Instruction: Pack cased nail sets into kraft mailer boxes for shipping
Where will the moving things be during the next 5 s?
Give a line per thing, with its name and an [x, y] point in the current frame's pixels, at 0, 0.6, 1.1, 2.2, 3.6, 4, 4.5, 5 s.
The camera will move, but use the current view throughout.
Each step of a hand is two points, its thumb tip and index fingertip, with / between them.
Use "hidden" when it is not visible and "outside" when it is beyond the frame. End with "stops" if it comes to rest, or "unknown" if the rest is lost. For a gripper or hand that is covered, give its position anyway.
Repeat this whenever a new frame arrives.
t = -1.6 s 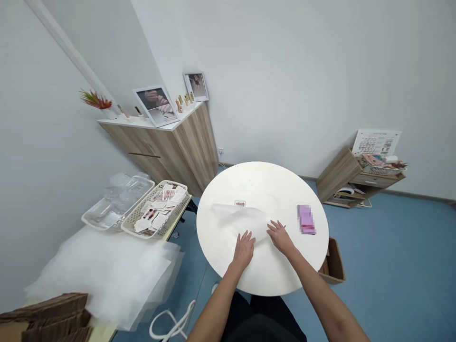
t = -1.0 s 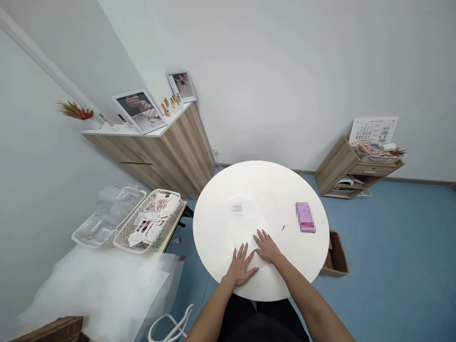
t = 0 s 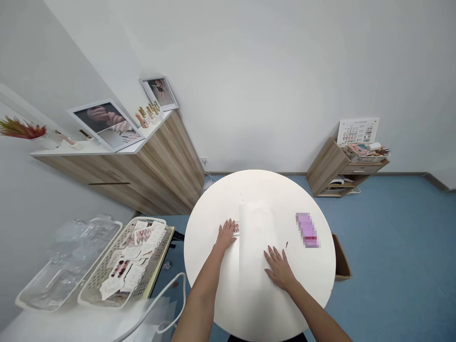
small clear nail set case: [234, 227] [258, 250] [260, 257] [260, 263] [260, 256] [259, 253] hidden hidden
left hand: [233, 237]/[235, 222] [255, 259]/[256, 241] [258, 280]/[259, 268] [243, 264]/[247, 259] [253, 256]/[256, 253] [252, 251]/[252, 247] [255, 265]/[262, 250] [255, 273]/[263, 255]
right hand: [267, 268]/[263, 252] [270, 269]/[266, 252] [277, 287]/[273, 278] [272, 256]/[271, 258] [269, 256]/[264, 251] [266, 251]/[265, 247] [266, 257]/[263, 250] [272, 265]/[269, 253]

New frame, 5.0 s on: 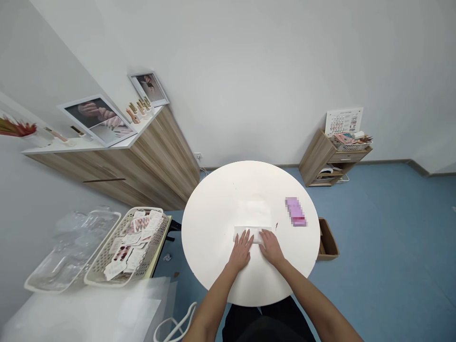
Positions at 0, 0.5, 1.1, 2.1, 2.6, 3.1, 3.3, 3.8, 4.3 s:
white foam wrapping sheet: [254, 222] [253, 225] [252, 229] [245, 231] [250, 227] [251, 226] [250, 226] [251, 228] [249, 219]
left hand: [247, 251]/[254, 235] [254, 255]/[255, 235] [256, 257]/[255, 239] [240, 247]/[240, 247] [252, 253]/[257, 241] [248, 249]/[258, 238] [248, 253]/[258, 239] [245, 237]/[252, 231] [244, 223]/[250, 227]
right hand: [262, 243]/[259, 233] [268, 237]/[269, 238] [267, 242]/[267, 240] [257, 262]/[250, 247] [264, 258]/[254, 243] [259, 248]/[251, 241] [258, 248]/[250, 242] [259, 248]/[250, 242] [254, 230]/[251, 231]

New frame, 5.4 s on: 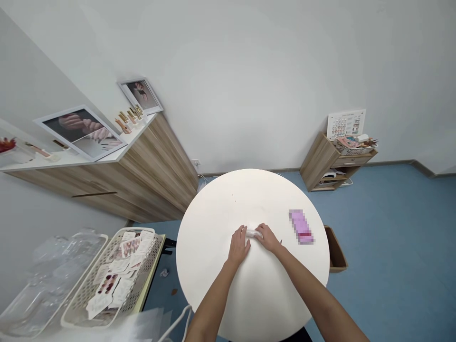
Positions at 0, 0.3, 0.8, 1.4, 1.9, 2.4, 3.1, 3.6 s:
left hand: [247, 241]/[249, 228] [257, 247]/[258, 232] [255, 246]/[257, 233] outside unknown
right hand: [256, 235]/[254, 232] [260, 223]/[258, 220] [268, 239]/[263, 228] [207, 300]/[197, 296] outside outside outside [207, 299]/[200, 305]

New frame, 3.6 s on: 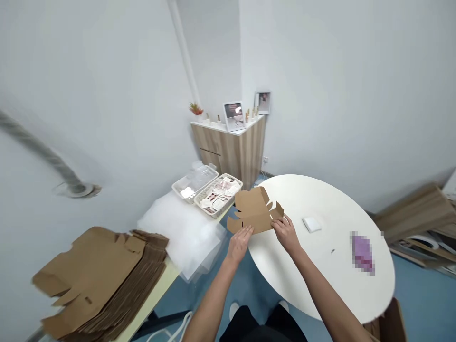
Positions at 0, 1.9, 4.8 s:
kraft mailer box: [254, 212] [280, 228] [282, 232]
left hand: [244, 237]/[253, 229] [280, 248]/[288, 238] [282, 255]/[287, 230]

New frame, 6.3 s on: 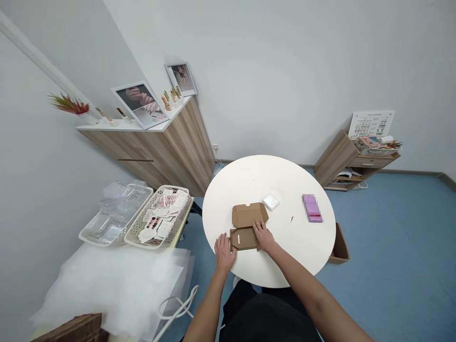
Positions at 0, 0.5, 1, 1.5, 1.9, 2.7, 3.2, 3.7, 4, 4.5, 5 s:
white foam wrapping sheet: [271, 201] [271, 201] [271, 201] [271, 201] [271, 201] [269, 200] [266, 202] [252, 217] [250, 227] stops
kraft mailer box: [247, 228] [248, 227] [249, 226] [250, 225] [250, 224] [245, 208] [244, 208] [246, 213] [248, 216] stops
left hand: [230, 246]/[231, 238] [230, 243]/[231, 235] [233, 240]/[235, 235] [241, 234]/[239, 233] [238, 234]/[239, 231] [246, 227]/[239, 209] [247, 227]/[239, 209] [251, 235]/[243, 216] [252, 238]/[244, 219] [250, 236]/[246, 219] [233, 207]/[225, 202]
right hand: [259, 253]/[251, 223] [259, 252]/[251, 222] [259, 252]/[253, 222] [259, 251]/[252, 222] [259, 251]/[251, 222] [271, 200]/[272, 195] [269, 203]/[271, 199] [257, 220]/[255, 213] [254, 229]/[253, 221] [258, 219]/[261, 218] [258, 198]/[258, 199]

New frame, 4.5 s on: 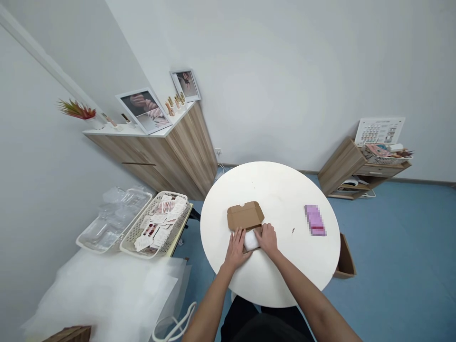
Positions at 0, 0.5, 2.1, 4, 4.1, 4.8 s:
kraft mailer box: [246, 225] [247, 228] [254, 251] [247, 235] stops
left hand: [249, 248]/[245, 230] [231, 216]/[224, 210] unknown
right hand: [257, 230]/[260, 229] [258, 208]/[258, 209] [274, 260]/[267, 239] [255, 225]/[259, 230] [254, 225]/[259, 230] [255, 227]/[261, 233]

